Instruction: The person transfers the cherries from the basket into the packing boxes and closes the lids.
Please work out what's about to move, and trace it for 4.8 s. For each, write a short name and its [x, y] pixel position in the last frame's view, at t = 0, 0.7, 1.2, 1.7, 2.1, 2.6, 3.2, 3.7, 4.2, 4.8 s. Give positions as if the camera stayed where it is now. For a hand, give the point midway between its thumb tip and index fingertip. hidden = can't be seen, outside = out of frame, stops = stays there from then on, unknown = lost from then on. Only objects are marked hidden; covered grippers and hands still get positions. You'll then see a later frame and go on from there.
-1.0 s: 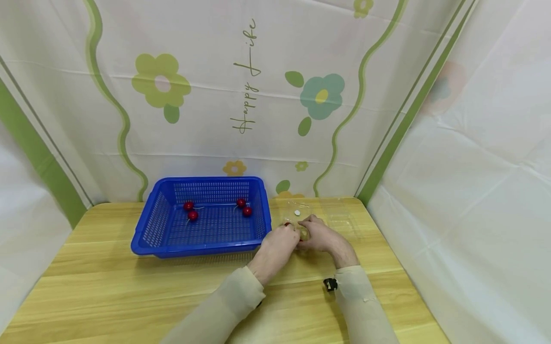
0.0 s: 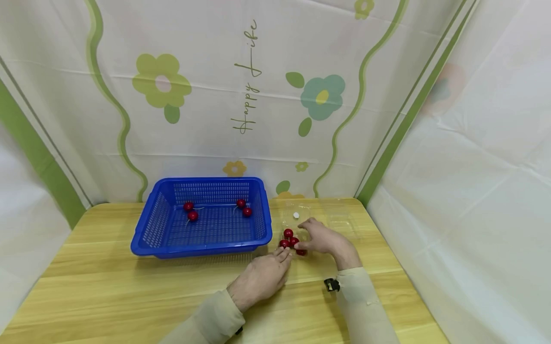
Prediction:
right hand: [297, 237] [304, 208] [299, 205] [300, 201] [302, 200] [302, 204] [295, 213] [293, 221] [291, 227] [294, 235]

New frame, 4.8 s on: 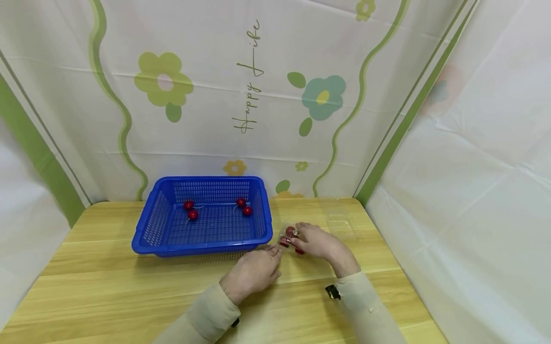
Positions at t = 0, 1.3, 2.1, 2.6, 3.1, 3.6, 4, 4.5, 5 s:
clear plastic box with white sticker: [294, 240] [294, 252] [291, 256] [291, 255] [292, 257] [289, 253] stops
left hand: [279, 265] [282, 262] [276, 259] [276, 256] [276, 255] [273, 253] stops
right hand: [294, 234] [297, 253] [292, 258] [293, 256] [301, 256] [301, 250] stops

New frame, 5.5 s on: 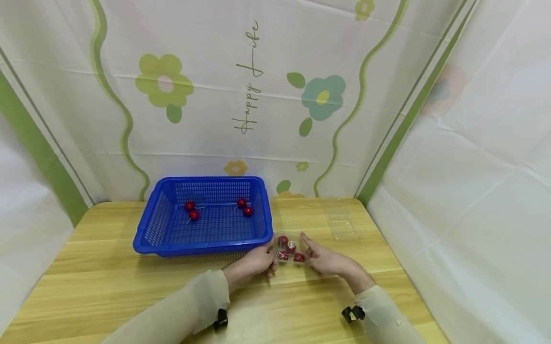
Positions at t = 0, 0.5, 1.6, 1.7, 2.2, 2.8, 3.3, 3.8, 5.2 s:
clear plastic box with white sticker: [290, 250] [298, 248] [302, 235] [302, 234] [303, 228] [306, 218] [311, 208] [313, 204] [314, 204]
left hand: [275, 245] [283, 252] [272, 248] [267, 245] [248, 247] stops
right hand: [304, 248] [296, 246] [296, 238] [296, 236] [297, 229] [300, 219] [307, 208] [309, 203] [337, 218]

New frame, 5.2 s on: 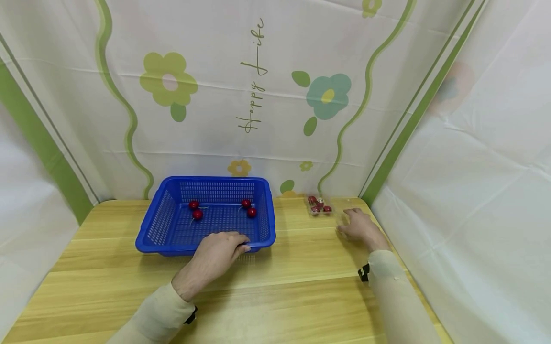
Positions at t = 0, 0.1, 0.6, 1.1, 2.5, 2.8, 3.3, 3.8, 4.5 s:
clear plastic clamshell box: [346, 222] [346, 222] [350, 217] [351, 209] [313, 220] [307, 224] [303, 230] [299, 233] [298, 234]
right hand: [343, 221] [343, 222] [348, 218] [348, 210] [304, 222] [299, 227] [295, 235] [293, 236] [300, 242]

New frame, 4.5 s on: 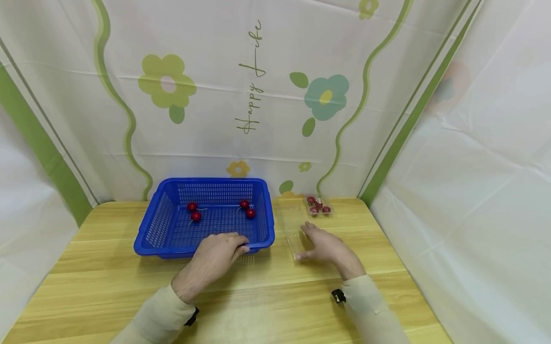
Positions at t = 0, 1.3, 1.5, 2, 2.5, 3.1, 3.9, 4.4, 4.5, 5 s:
red cherry: [196, 217] [196, 217] hidden hidden hidden hidden [186, 231] [194, 228] [197, 227] [212, 223]
left hand: [246, 250] [227, 243] [218, 236] [205, 224] [200, 226] [188, 226] [185, 234] [194, 231] [197, 231] [213, 228]

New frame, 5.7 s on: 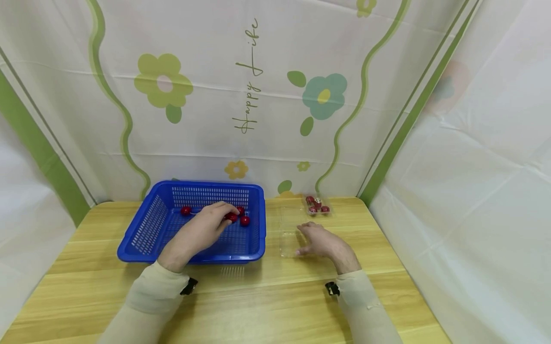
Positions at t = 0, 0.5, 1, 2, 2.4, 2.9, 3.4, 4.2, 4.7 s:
red cherry: [232, 217] [249, 216] [268, 220] [288, 232] [291, 237] [291, 241] [291, 239] [287, 232] [287, 232]
left hand: [234, 220] [251, 218] [269, 223] [290, 236] [289, 239] [288, 240] [285, 239] [278, 221] [263, 211]

